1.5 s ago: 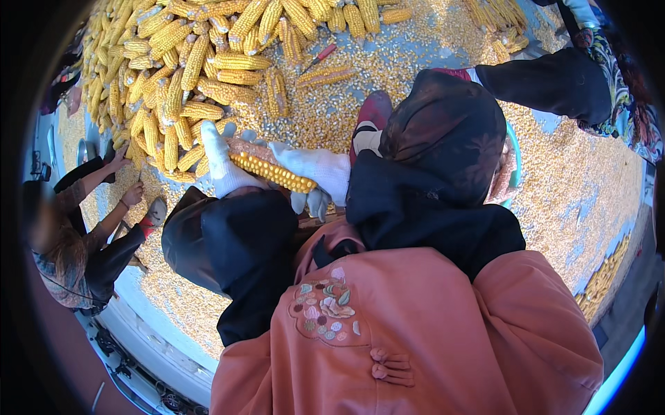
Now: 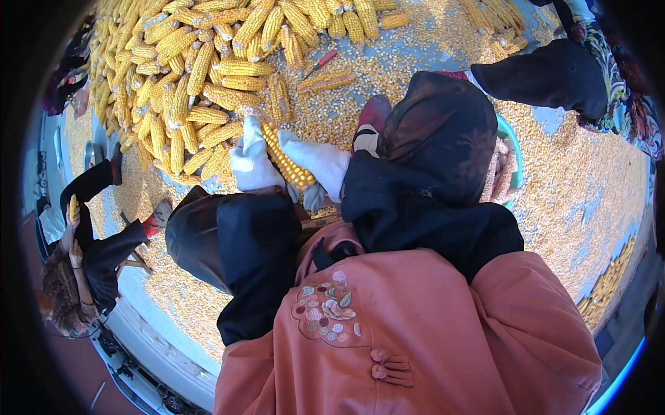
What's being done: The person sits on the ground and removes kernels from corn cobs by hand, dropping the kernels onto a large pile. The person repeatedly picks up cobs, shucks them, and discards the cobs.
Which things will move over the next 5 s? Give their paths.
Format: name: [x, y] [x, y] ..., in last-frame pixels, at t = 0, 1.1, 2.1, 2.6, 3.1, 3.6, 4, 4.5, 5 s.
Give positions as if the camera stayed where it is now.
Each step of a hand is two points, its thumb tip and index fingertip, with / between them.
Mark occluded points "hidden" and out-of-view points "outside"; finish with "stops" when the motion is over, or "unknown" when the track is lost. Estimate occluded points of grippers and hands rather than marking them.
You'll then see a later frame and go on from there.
partly shelled yellow corn cob: [285, 158] [289, 169] [281, 163] [292, 170] [291, 179] [282, 168] [283, 167] [276, 141] [279, 142]
left hand: [254, 125]/[265, 129] [237, 130]/[286, 127] [225, 137]/[265, 131] [257, 125]/[273, 126] [250, 125]/[273, 130] [243, 131]/[266, 132] [232, 134]/[251, 131] [249, 133]/[262, 120] [262, 126]/[268, 130]
right hand: [287, 144]/[275, 154] [278, 148]/[270, 155] [287, 147]/[271, 162] [287, 161]/[279, 145] [275, 160]/[266, 143] [280, 168]/[289, 158] [284, 166]/[288, 154] [270, 160]/[286, 182] [273, 170]/[284, 175]

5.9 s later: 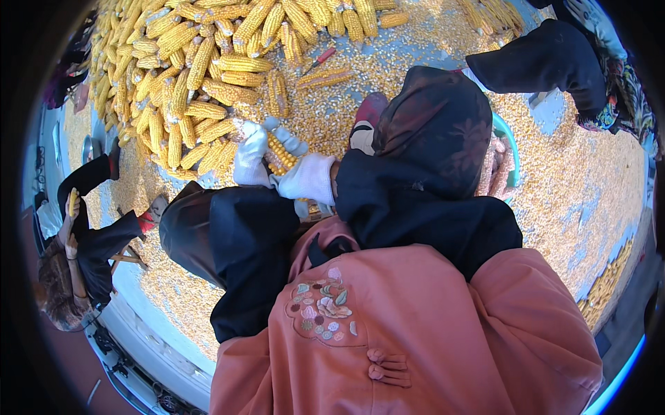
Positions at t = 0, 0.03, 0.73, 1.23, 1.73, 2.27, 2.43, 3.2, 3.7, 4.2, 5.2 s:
partly shelled yellow corn cob: [279, 154] [280, 152] [279, 158] [272, 166] [274, 170] [280, 147] [289, 138] [277, 129] [310, 110] [300, 111] [219, 74]
left hand: [257, 131]/[274, 123] [260, 128]/[277, 121] [266, 127]/[276, 125] [224, 123]/[250, 119] [243, 126]/[262, 120] [216, 131]/[238, 129] [234, 135]/[253, 134] [252, 157]/[269, 151] [312, 174]/[317, 137] [281, 145]/[291, 139] [209, 74]/[223, 74]
right hand: [286, 195]/[289, 191] [290, 195]/[291, 189] [295, 194]/[292, 191] [268, 200]/[281, 191] [290, 202]/[290, 196] [273, 133]/[282, 154] [306, 93]/[293, 121] [275, 129]/[264, 154] [279, 140]/[278, 155] [278, 139]/[280, 149] [234, 109]/[256, 110]

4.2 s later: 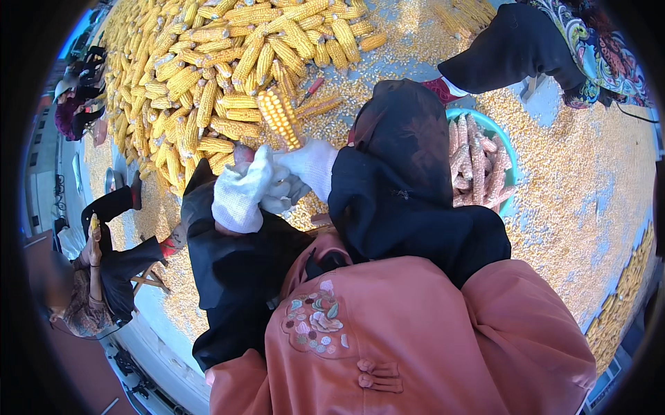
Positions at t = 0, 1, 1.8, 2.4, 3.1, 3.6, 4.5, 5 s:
partly shelled yellow corn cob: [287, 131] [222, 105] [238, 104] [233, 97] [235, 98] [240, 102] [242, 102] [235, 101]
left hand: [270, 159]/[280, 155] [213, 105]/[225, 105] [228, 119]/[239, 116] [221, 106]/[230, 101] [216, 110]/[224, 110] [231, 112]/[230, 103] [224, 114]/[228, 99] [204, 116]/[209, 103]
right hand: [271, 156]/[275, 164] [235, 133]/[253, 133] [269, 134]/[273, 130] [265, 122]/[265, 121] [253, 132]/[259, 120] [259, 134]/[263, 125] [259, 130]/[267, 120] [246, 125]/[264, 121]

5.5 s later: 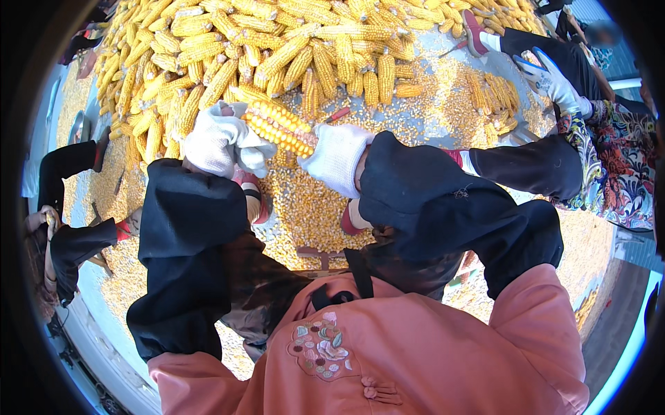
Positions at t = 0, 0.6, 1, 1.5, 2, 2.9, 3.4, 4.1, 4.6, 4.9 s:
partly shelled yellow corn cob: [291, 131] [292, 128] [304, 127] [292, 133] [282, 137] [292, 114] [286, 113] [292, 131] [291, 144] [291, 119]
left hand: [242, 128]/[256, 109] [249, 124]/[266, 111] [253, 134]/[269, 120] [244, 103]/[256, 96] [237, 83]/[251, 85] [278, 102]/[292, 101] [292, 113]/[295, 103] [260, 93]/[272, 88] [257, 101]/[266, 88] [271, 96]/[282, 94]
right hand: [299, 163]/[316, 147] [296, 165]/[311, 166] [300, 167]/[317, 165] [296, 173]/[312, 174] [288, 184]/[309, 185] [289, 164]/[317, 170] [297, 161]/[303, 164] [290, 115]/[295, 153] [299, 112]/[288, 158] [281, 150]/[305, 153]

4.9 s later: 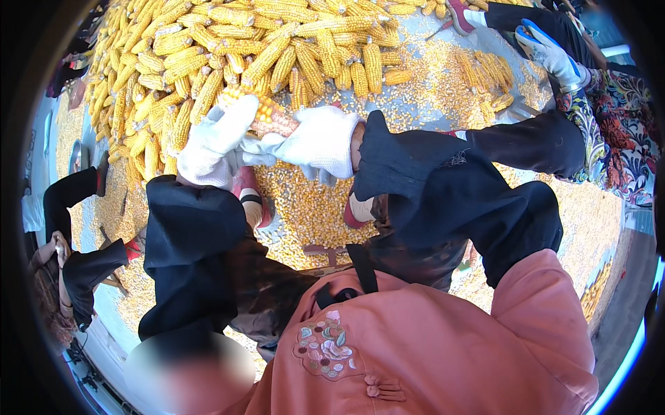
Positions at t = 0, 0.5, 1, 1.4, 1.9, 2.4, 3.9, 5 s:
partly shelled yellow corn cob: [274, 121] [273, 123] [275, 123] [278, 127] [280, 133] [280, 135] [286, 139] [284, 151]
left hand: [250, 102]/[262, 97] [279, 129]/[285, 122] [275, 129]/[284, 136] [265, 140]/[277, 141] [269, 139]/[278, 130] [251, 145]/[261, 115] [250, 147]/[266, 116] [275, 128]/[278, 135]
right hand: [267, 153]/[295, 152] [279, 157]/[282, 138] [309, 153]/[312, 144] [295, 156]/[308, 140] [294, 162]/[309, 141] [283, 168]/[307, 142] [296, 162]/[314, 142] [308, 159]/[313, 149]

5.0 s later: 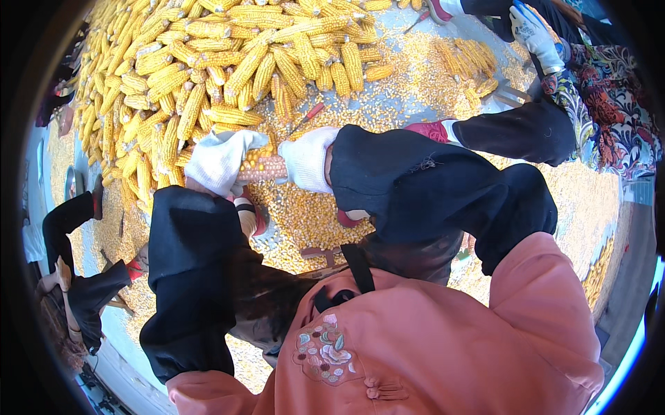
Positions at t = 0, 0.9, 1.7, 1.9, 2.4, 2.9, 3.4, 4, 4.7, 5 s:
partly shelled yellow corn cob: [264, 164] hidden [272, 160] [274, 153] [273, 141] [271, 157] [268, 151] [263, 142] [245, 144] [248, 149]
left hand: [251, 143]/[256, 149] [279, 171]/[271, 174] [247, 114]/[253, 126] [253, 122]/[257, 143] [267, 155]/[259, 123] [258, 140]/[253, 144] [231, 124]/[248, 136] [249, 151]/[251, 131] [202, 111]/[221, 108] [222, 107]/[236, 112]
right hand: [289, 168]/[292, 158] [307, 172]/[313, 165] [309, 167]/[313, 164] [314, 158]/[317, 154] [296, 150]/[307, 142] [290, 173]/[305, 163] [287, 164]/[296, 159] [292, 151]/[294, 146] [260, 181]/[284, 161] [267, 197]/[284, 175]

